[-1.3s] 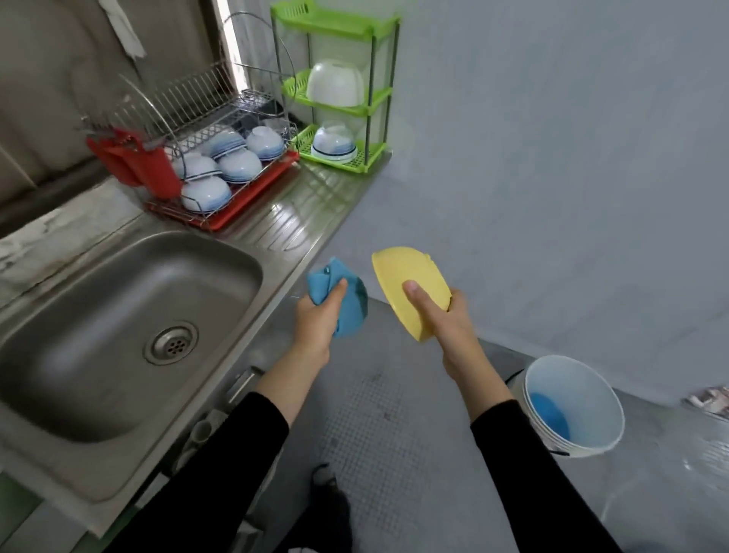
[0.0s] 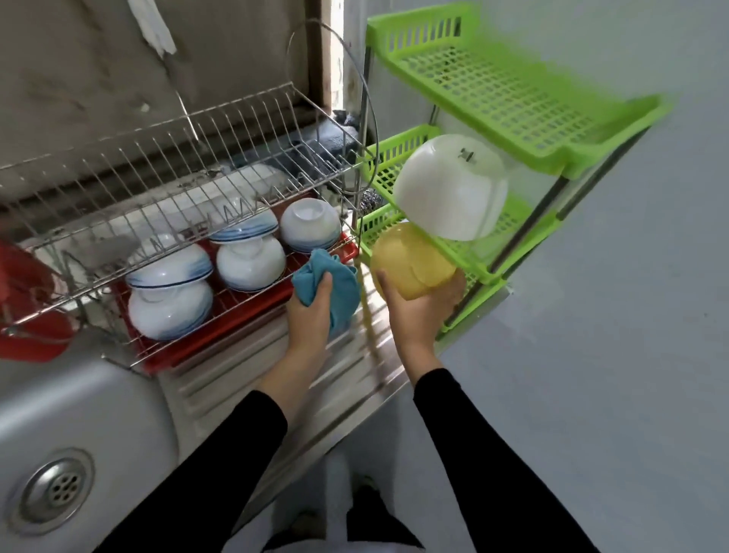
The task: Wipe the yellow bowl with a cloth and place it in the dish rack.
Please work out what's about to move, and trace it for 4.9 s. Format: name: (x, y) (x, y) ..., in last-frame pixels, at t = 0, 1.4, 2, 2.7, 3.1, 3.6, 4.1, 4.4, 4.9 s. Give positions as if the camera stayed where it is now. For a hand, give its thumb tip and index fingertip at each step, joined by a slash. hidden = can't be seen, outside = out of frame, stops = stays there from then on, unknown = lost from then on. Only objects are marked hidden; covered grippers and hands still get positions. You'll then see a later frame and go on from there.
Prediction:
blue cloth: (327, 287) (119, 502) hidden hidden hidden hidden hidden hidden hidden
yellow bowl: (412, 262) (421, 301) hidden hidden hidden hidden hidden hidden hidden
left hand: (329, 273)/(322, 271) (107, 494)/(103, 486) unknown
right hand: (375, 269)/(457, 271) (182, 443)/(184, 430) outside outside outside outside outside outside outside

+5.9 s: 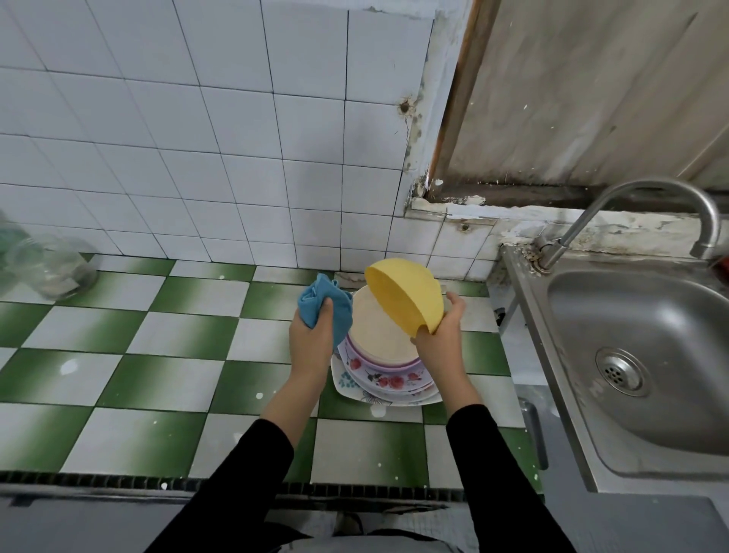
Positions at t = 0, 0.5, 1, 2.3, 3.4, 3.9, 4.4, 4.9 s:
blue cloth: (326, 306) (329, 295) (380, 292) (359, 292) (389, 283) (364, 326) (395, 293) (382, 340)
yellow bowl: (406, 296) (417, 295) (377, 299) (395, 301) (372, 305) (383, 314) (359, 312) (387, 317)
left hand: (327, 295)/(318, 292) (332, 288)/(322, 282) (399, 316)/(393, 278) (379, 320)/(368, 279) (413, 315)/(402, 266) (382, 351)/(372, 326) (411, 331)/(408, 285) (388, 357)/(378, 369)
right hand: (425, 334)/(441, 296) (417, 298)/(436, 310) (424, 281)/(392, 285) (438, 267)/(413, 279) (430, 272)/(395, 279) (425, 278)/(406, 294) (422, 284)/(393, 287) (432, 278)/(418, 289)

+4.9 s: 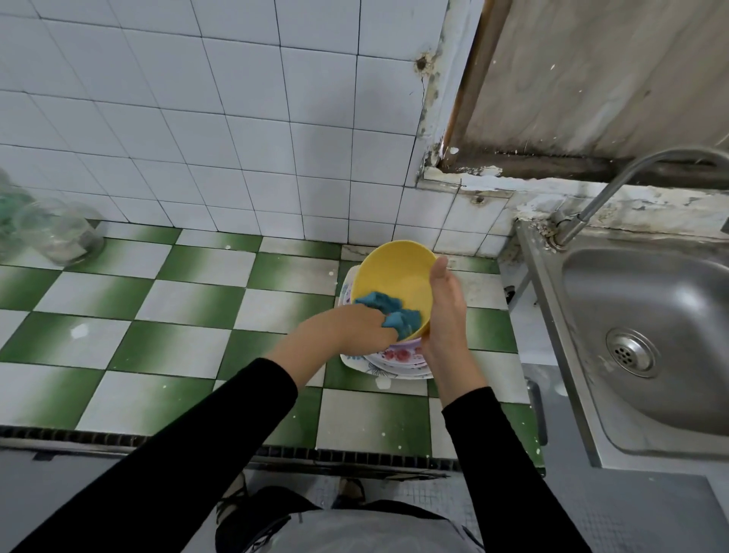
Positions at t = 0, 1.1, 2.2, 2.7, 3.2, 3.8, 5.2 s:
blue cloth: (390, 312) (345, 291) (410, 244) (354, 255) (378, 277) (399, 262) (396, 270)
yellow bowl: (396, 288) (410, 257) (418, 296) (416, 271) (417, 257) (413, 287) (423, 271)
left hand: (396, 329)/(385, 341) (344, 263)/(352, 264) (427, 265)/(425, 223) (362, 240)/(377, 241) (409, 289)/(387, 265) (410, 293)/(412, 247) (400, 289)/(407, 255)
right hand: (444, 249)/(428, 262) (465, 266)/(447, 252) (435, 255)/(415, 263) (467, 252)/(450, 251) (439, 257)/(430, 253) (427, 257)/(407, 250) (444, 271)/(431, 265)

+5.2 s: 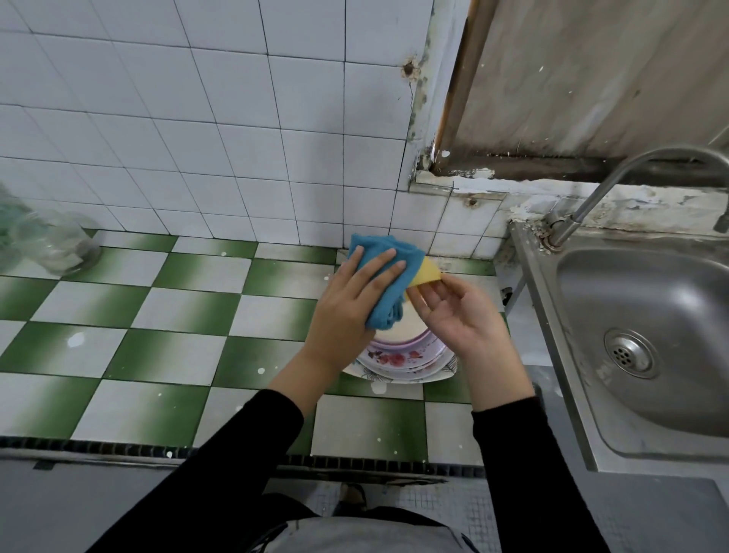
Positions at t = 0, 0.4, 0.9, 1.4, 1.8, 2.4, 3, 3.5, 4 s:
blue cloth: (385, 275) (328, 253) (332, 285) (331, 279) (377, 266) (412, 325) (414, 316) (675, 490) outside
yellow bowl: (412, 275) (391, 281) (400, 288) (413, 290) (388, 291) (409, 288) (507, 322) outside hidden
left hand: (389, 293)/(396, 259) (348, 267)/(338, 260) (326, 261)/(355, 263) (317, 263)/(322, 256) (372, 285)/(380, 251) (413, 325)/(424, 330) (412, 293)/(431, 291) (695, 494)/(695, 482) outside
right hand: (434, 275)/(420, 269) (445, 272)/(413, 297) (442, 270)/(390, 288) (457, 273)/(406, 284) (431, 274)/(368, 287) (456, 277)/(398, 284) (555, 319)/(505, 308) outside unknown

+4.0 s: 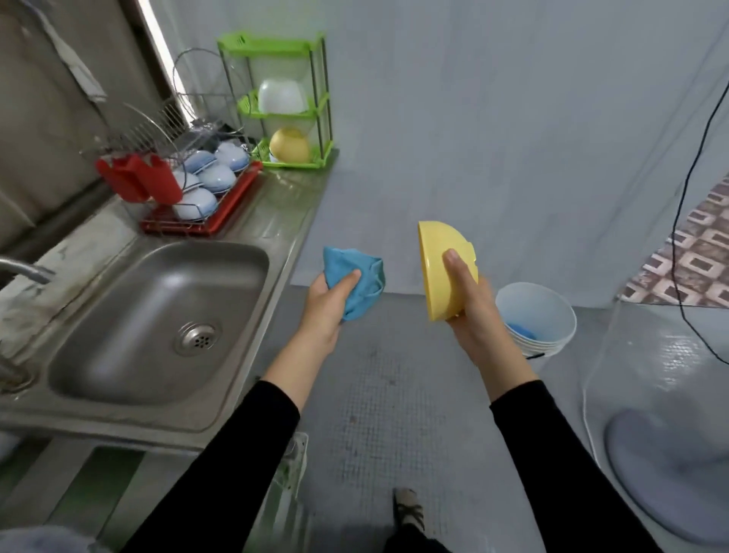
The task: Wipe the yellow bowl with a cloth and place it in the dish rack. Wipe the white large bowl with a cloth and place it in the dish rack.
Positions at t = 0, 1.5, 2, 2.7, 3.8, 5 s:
blue cloth: (354, 280) (270, 165) (259, 158) (257, 161) (256, 295) outside
yellow bowl: (448, 270) (300, 139) (283, 136) (285, 139) hidden hidden
left hand: (357, 273)/(358, 268) (275, 160)/(267, 163) (263, 155)/(256, 156) (260, 158)/(252, 158) (258, 287)/(250, 298) outside
right hand: (444, 250)/(451, 260) (294, 134)/(307, 134) (277, 147)/(300, 132) (279, 150)/(291, 136) (251, 274)/(243, 280) outside

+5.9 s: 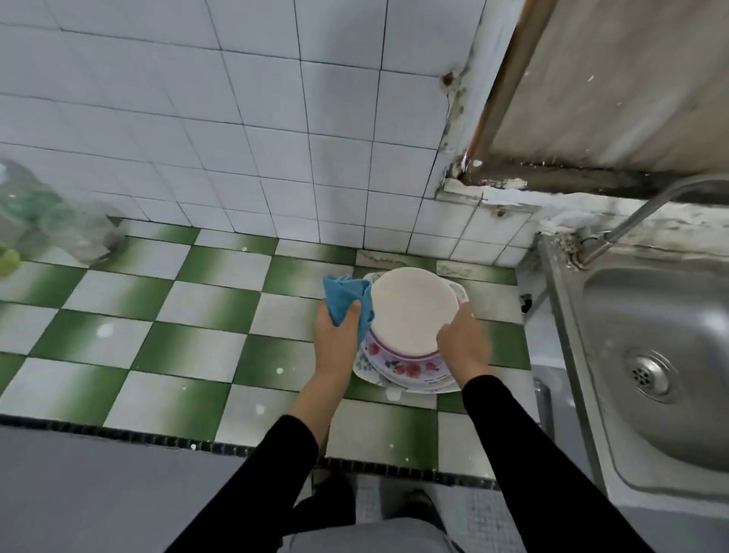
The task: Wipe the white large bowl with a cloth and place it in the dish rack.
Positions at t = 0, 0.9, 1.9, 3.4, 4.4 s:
blue cloth: (349, 301) (335, 297) (360, 273) (364, 290) (363, 299)
large white bowl: (412, 310) (409, 304) (412, 285) (465, 272) (466, 270)
left hand: (358, 297)/(345, 290) (341, 287)/(330, 284) (377, 294)/(360, 279) (367, 282)/(361, 275) (365, 287)/(360, 278)
right hand: (449, 326)/(462, 305) (376, 324)/(432, 300) (384, 320)/(434, 279) (486, 305)/(511, 264) (481, 308)/(512, 272)

